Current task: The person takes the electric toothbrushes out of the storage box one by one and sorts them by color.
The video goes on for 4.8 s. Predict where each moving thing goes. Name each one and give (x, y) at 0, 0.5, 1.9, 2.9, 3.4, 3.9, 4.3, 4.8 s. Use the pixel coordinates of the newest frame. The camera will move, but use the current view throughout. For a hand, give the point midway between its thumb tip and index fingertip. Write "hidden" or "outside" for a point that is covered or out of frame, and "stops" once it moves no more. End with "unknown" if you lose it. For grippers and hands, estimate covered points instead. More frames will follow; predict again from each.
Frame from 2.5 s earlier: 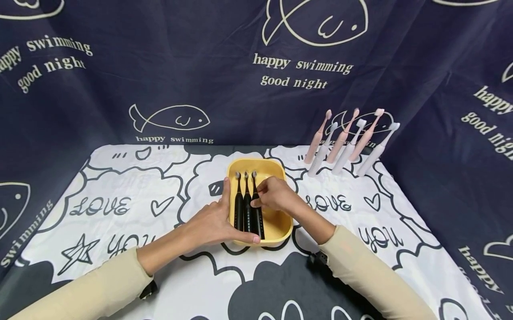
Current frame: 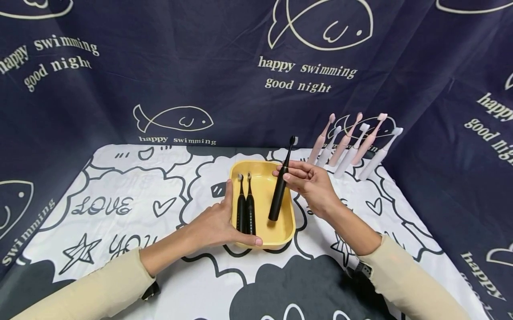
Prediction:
black electric toothbrush: (281, 182) (291, 179) (315, 173) (338, 168) (350, 166) (358, 167) (366, 167) (377, 169)
right hand: (288, 169) (299, 167) (326, 163) (349, 160) (360, 160) (368, 162) (376, 161) (388, 163)

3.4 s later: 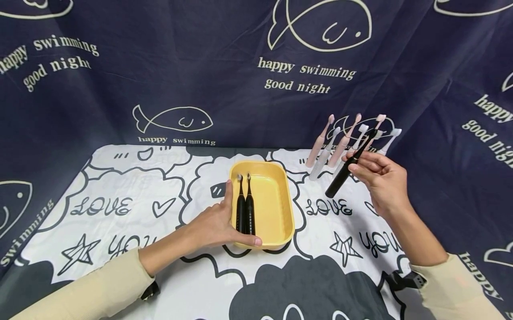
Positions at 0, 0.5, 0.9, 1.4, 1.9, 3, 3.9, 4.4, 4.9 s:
black electric toothbrush: (349, 166) (357, 167) (365, 167) (376, 169) (383, 171) (391, 174) stops
right hand: (359, 160) (367, 162) (375, 162) (386, 163) (393, 164) (400, 167) (401, 173) (404, 178) (398, 183)

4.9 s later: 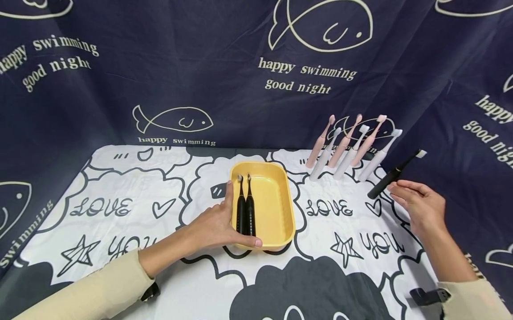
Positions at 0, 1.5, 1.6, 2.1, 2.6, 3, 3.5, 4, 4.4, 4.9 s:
right hand: (398, 184) (364, 186) (361, 186) (348, 184) (340, 182) (334, 180) (326, 180) (316, 181) (308, 181) (299, 183)

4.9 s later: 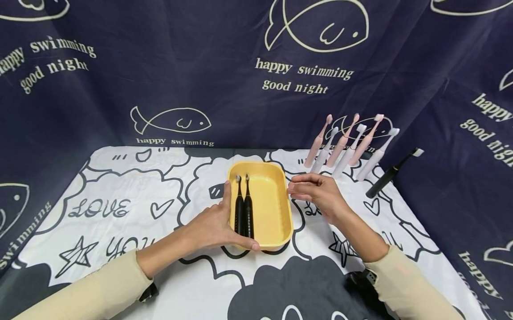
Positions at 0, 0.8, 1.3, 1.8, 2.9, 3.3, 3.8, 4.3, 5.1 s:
right hand: (297, 183) (282, 183) (273, 185) (266, 187) (256, 188) (254, 193) (250, 199) stops

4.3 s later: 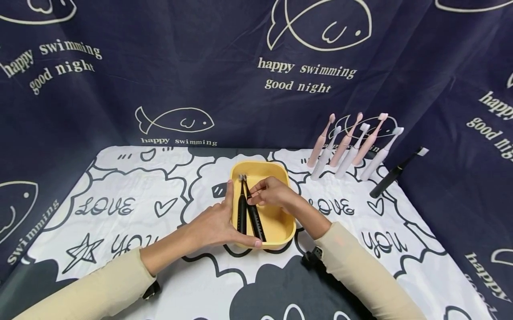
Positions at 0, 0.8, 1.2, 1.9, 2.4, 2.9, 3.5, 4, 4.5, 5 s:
black electric toothbrush: (253, 212) (255, 211) (256, 209) (259, 205) (266, 200) (274, 194) (281, 191) (288, 188) (298, 187) (310, 183)
right hand: (254, 199) (255, 198) (256, 197) (262, 191) (271, 184) (282, 178) (292, 177) (301, 175) (312, 174) (324, 171)

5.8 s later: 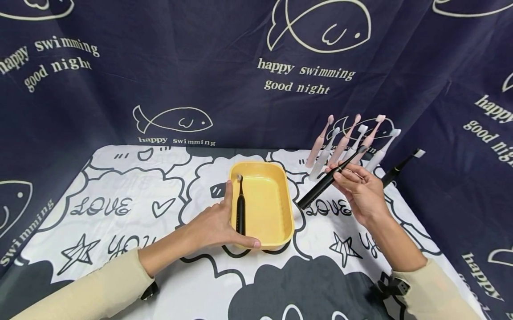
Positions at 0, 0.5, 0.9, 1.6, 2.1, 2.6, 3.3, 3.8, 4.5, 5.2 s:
black electric toothbrush: (327, 180) (336, 179) (343, 177) (356, 175) (361, 175) stops
right hand: (340, 169) (349, 169) (357, 168) (370, 168) (375, 167) (374, 165) (369, 170) (369, 175) (367, 183) (349, 185)

